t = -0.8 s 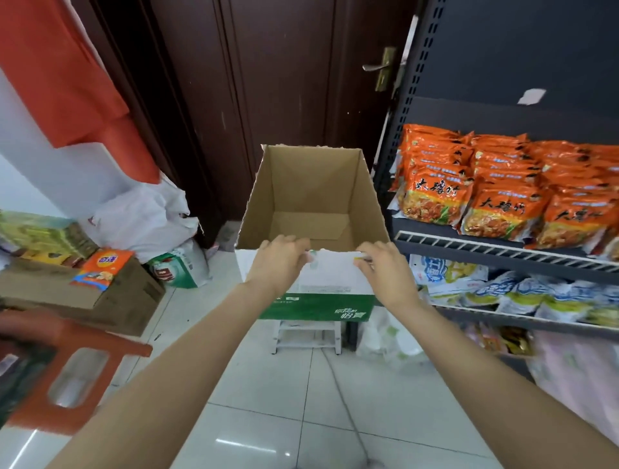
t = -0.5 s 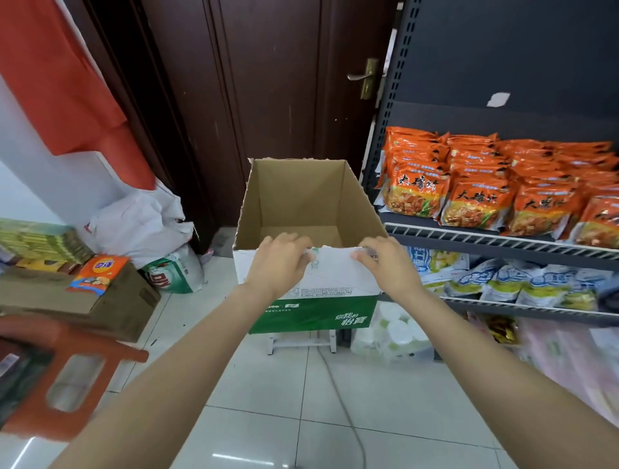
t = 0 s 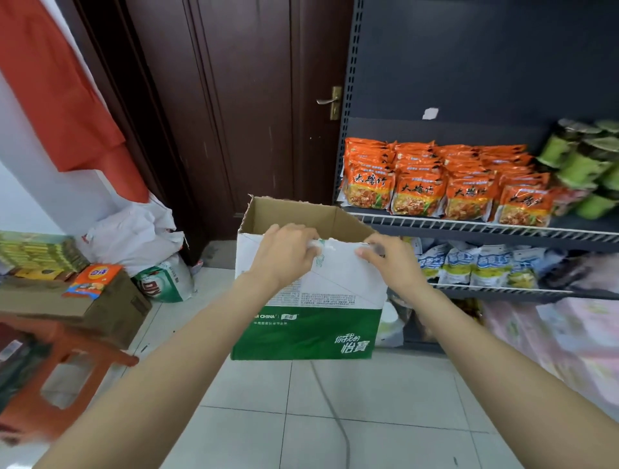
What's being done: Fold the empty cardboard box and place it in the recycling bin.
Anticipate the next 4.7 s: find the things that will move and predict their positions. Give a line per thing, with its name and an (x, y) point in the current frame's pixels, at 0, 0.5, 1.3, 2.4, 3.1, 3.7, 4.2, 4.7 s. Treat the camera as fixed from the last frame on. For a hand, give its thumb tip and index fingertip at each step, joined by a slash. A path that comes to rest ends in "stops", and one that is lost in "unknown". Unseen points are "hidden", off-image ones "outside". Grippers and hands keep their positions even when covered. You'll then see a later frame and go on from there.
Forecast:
green and white cardboard box: (308, 280) (369, 353) outside outside hidden hidden hidden hidden
left hand: (316, 240)/(316, 233) (384, 285)/(380, 269) outside outside unknown
right hand: (356, 246)/(359, 249) (423, 292)/(434, 281) outside outside unknown

